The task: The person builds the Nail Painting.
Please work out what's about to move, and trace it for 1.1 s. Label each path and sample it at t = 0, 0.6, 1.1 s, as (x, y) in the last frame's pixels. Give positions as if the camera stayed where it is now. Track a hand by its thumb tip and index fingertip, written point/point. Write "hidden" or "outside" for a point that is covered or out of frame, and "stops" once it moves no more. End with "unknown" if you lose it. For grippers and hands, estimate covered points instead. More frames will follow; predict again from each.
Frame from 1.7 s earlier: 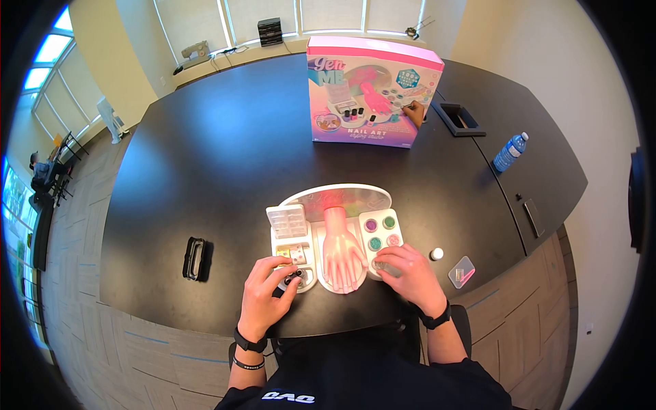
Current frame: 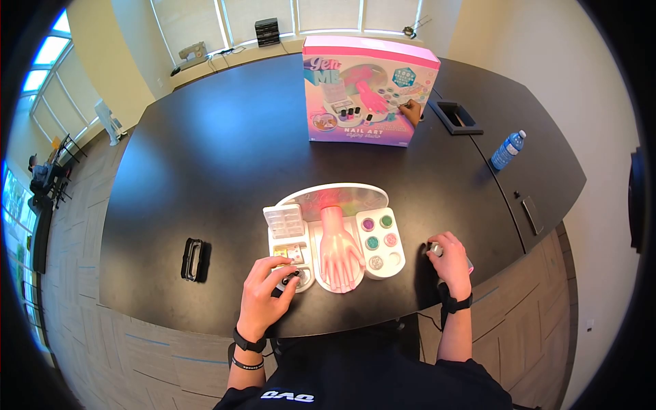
small glitter jar with white lid: (437, 250) (394, 257) (393, 261)
right hand: (429, 251)/(431, 240) (395, 259)/(400, 250) (390, 264)/(393, 254)

